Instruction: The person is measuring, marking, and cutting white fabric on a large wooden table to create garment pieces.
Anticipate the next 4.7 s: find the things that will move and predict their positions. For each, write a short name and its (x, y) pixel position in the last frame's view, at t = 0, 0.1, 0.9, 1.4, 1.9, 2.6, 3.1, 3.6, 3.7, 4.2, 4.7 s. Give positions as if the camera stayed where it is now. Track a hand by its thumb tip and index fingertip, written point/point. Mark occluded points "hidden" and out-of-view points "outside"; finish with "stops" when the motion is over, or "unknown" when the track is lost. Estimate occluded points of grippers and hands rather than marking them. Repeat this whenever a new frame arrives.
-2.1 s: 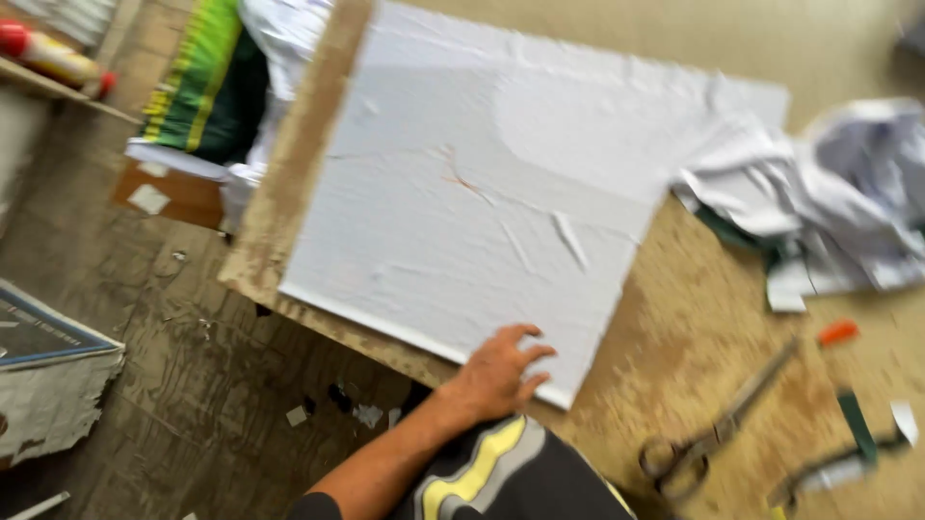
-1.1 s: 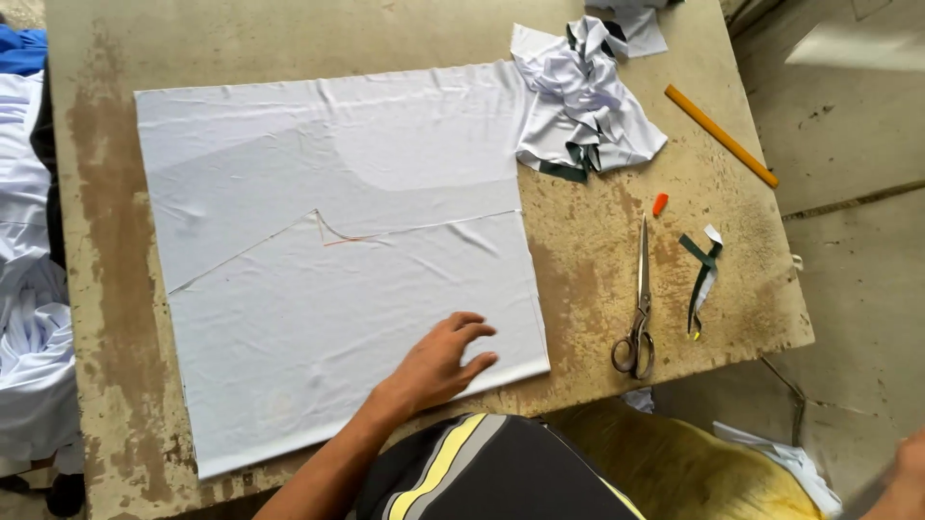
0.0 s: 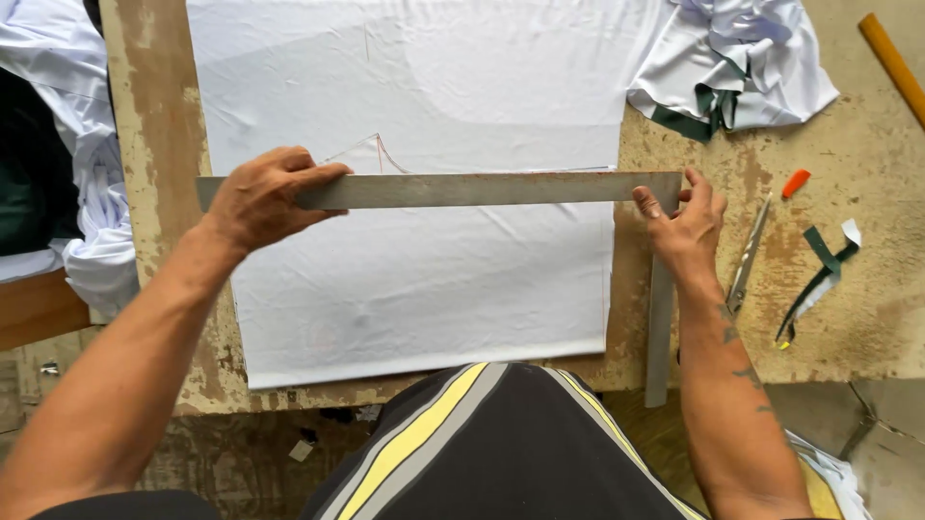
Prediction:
metal L-square ruler: (484, 188) (483, 185) (472, 160) (473, 159) (456, 164) (467, 154) (470, 158) (484, 155) (474, 153) (470, 165) (646, 205)
orange tailor's chalk: (795, 183) (795, 183) (795, 183) (795, 183) (795, 183) (355, 136) (677, 137) hidden hidden hidden hidden
left hand: (339, 208)/(346, 171) (347, 208)/(354, 167) (361, 184)/(355, 152) (401, 205)/(386, 169) (414, 212)/(391, 170) (447, 216)/(407, 169) (451, 213)/(413, 171) (452, 204)/(418, 168) (449, 202)/(413, 166) (453, 208)/(414, 176) (533, 236)/(451, 130)
right hand: (638, 191)/(687, 175) (639, 183)/(687, 172) (625, 153)/(661, 140) (659, 158)/(685, 150) (805, 199)/(817, 197) (380, 141)/(369, 136) (691, 140)/(679, 131) (650, 163)/(663, 168) (636, 143)/(664, 175) (635, 138)/(653, 178) (645, 114)/(676, 58)

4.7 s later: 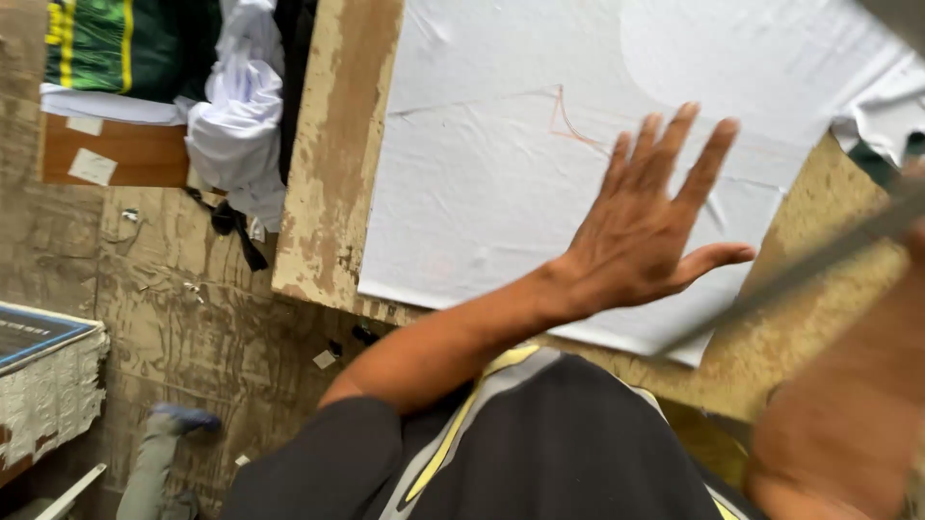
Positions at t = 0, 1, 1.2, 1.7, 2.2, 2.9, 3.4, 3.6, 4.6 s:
metal L-square ruler: (824, 257) (573, 8) (568, 13) (567, 8) (563, 18) (566, 3) outside outside (401, 63)
orange tailor's chalk: hidden (620, 134) (621, 138) (628, 91) (620, 10) outside (644, 57) (634, 50) (594, 23)
left hand: (751, 258)/(728, 128) (518, 100)/(536, 60) (517, 102)/(533, 63) (520, 93)/(530, 61) (516, 102)/(532, 62) (515, 100)/(529, 61) (544, 95)/(554, 51) (621, 151)/(618, 69) (332, 93)/(334, 54)
right hand: (870, 163)/outside (614, 149)/(606, 147) (614, 152)/(608, 150) (622, 116)/(627, 114) (614, 50)/(614, 51) outside (641, 57)/(644, 71) (652, 70)/(629, 76) (557, 37)/(604, 62)

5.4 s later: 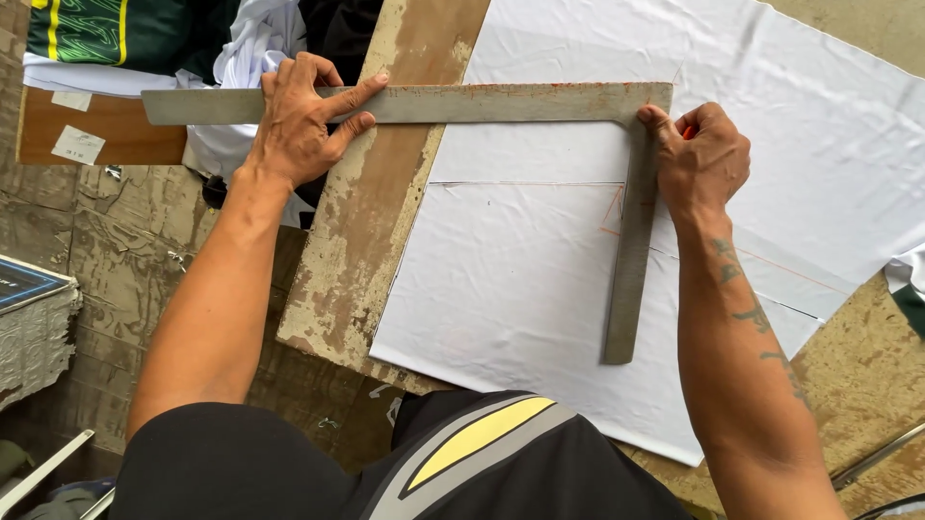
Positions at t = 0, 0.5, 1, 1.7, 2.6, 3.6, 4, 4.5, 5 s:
metal L-square ruler: (455, 104) (450, 102) (445, 104) (452, 103) (440, 108) (440, 101) (699, 140) outside outside
orange tailor's chalk: (688, 131) (688, 132) (688, 129) (689, 128) (479, 69) (901, 388) (681, 486) (872, 504) outside
left hand: (373, 116)/(384, 79) (371, 113)/(385, 79) (372, 116)/(384, 82) (372, 118)/(386, 82) (575, 178)/(545, 109) (397, 116)/(340, 45) (537, 292)/(558, 281) (855, 462)/(876, 421) (740, 398)/(741, 358)
right hand: (644, 103)/(682, 143) (646, 100)/(681, 141) (646, 101)/(680, 139) (645, 99)/(682, 140) (486, 69)/(478, 69) (905, 394)/(924, 392) (666, 488)/(661, 423) outside outside

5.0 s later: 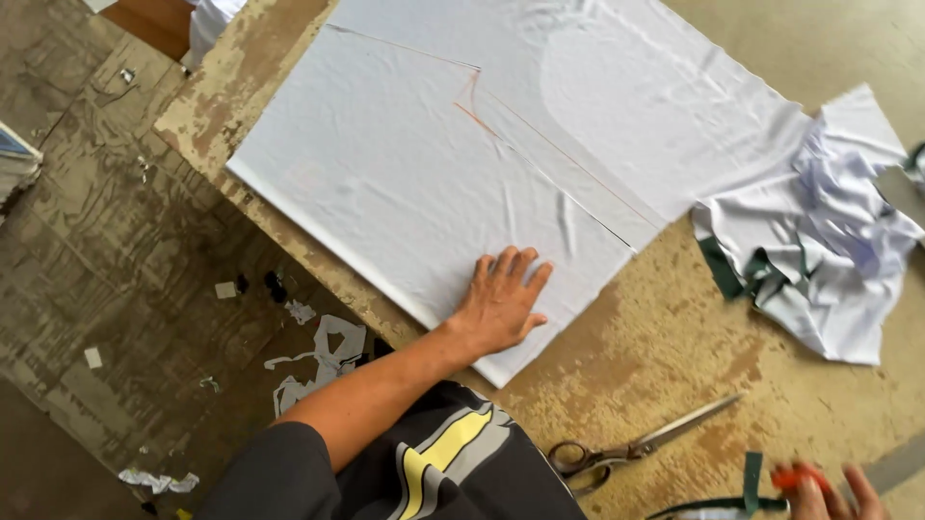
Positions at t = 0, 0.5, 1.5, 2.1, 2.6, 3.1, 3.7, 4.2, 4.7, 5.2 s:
orange tailor's chalk: (795, 478) (662, 250) (562, 147) (542, 132) (522, 49) (604, 150) (711, 282) (722, 327) stops
large metal scissors: (636, 448) (636, 448) (636, 448) (636, 448) (636, 448) (636, 448) (636, 448) (637, 440) (755, 487) (767, 303)
left hand: (545, 320)/(547, 266) (388, 80)/(380, 52) (575, 209)/(589, 172) (573, 206)/(585, 166) (568, 212)/(588, 168) (571, 200)/(585, 161) (539, 257)/(557, 234) (557, 311)/(577, 263) (590, 308)/(596, 290) (583, 305)/(596, 289)
right hand: (795, 438)/(827, 438) (662, 239)/(672, 229) (556, 130)/(555, 132) (536, 111)/(543, 114) (518, 28)/(521, 35) unknown

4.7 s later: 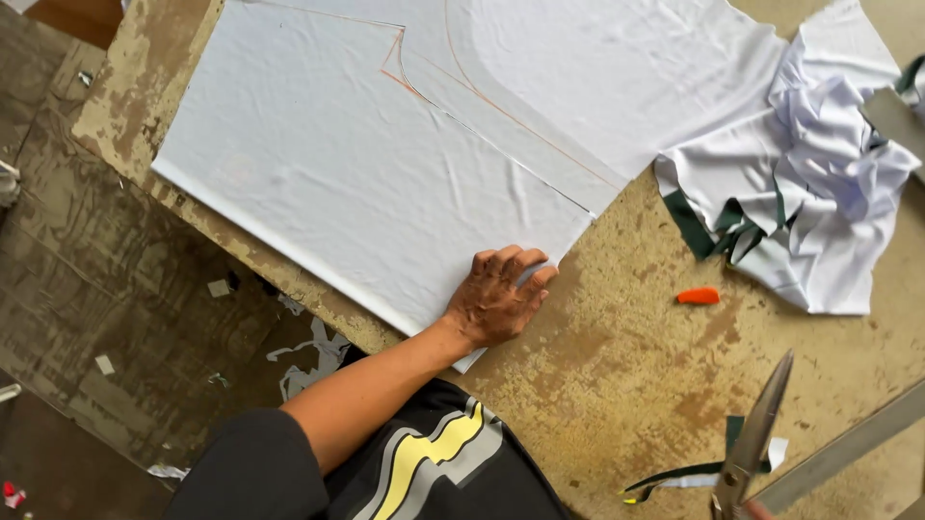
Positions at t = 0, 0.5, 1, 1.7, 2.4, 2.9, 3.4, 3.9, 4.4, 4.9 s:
large metal scissors: (749, 451) (731, 236) (677, 201) (634, 183) (585, 151) (548, 131) (509, 119) (479, 117) (450, 111) (419, 81)
left hand: (545, 291)/(550, 272) (539, 289)/(550, 271) (537, 280)/(548, 268) (535, 287)/(544, 269) (526, 284)/(539, 262) (514, 271)/(536, 257) (542, 292)/(539, 256) (400, 152)/(399, 131) (310, 50)/(308, 33) outside
right hand: (750, 459)/(728, 473) (796, 321)/(757, 265) (752, 282)/(701, 237) (699, 264)/(673, 210) (655, 241)/(638, 183) (610, 229)/(605, 171) (562, 234)/(571, 160) (516, 245)/(540, 171) (455, 231)/(502, 175) (409, 196)/(463, 139)

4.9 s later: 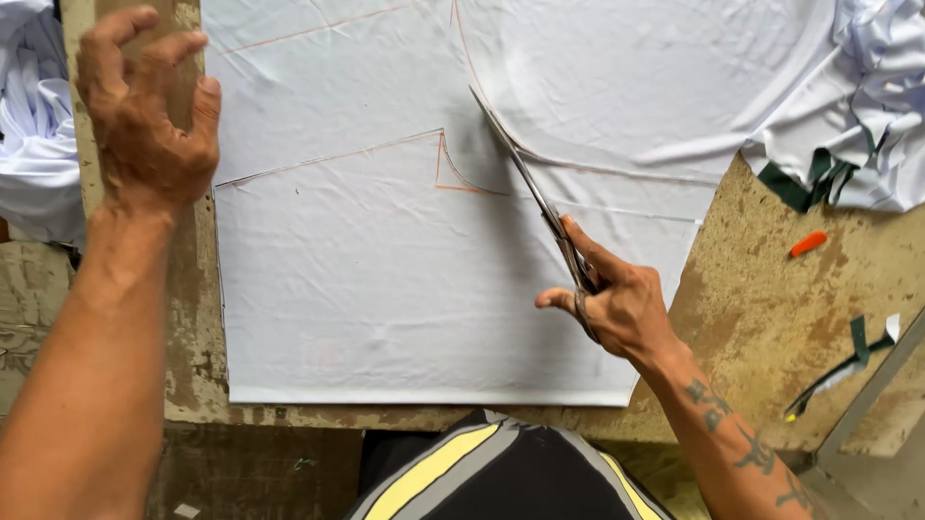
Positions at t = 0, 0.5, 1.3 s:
large metal scissors: (546, 212) (506, 175) (472, 128)
left hand: (210, 77)/(197, 35) (244, 77)/(234, 29) (240, 76)/(229, 26)
right hand: (541, 301)/(567, 220) (488, 277)/(528, 201) (446, 229)/(488, 155)

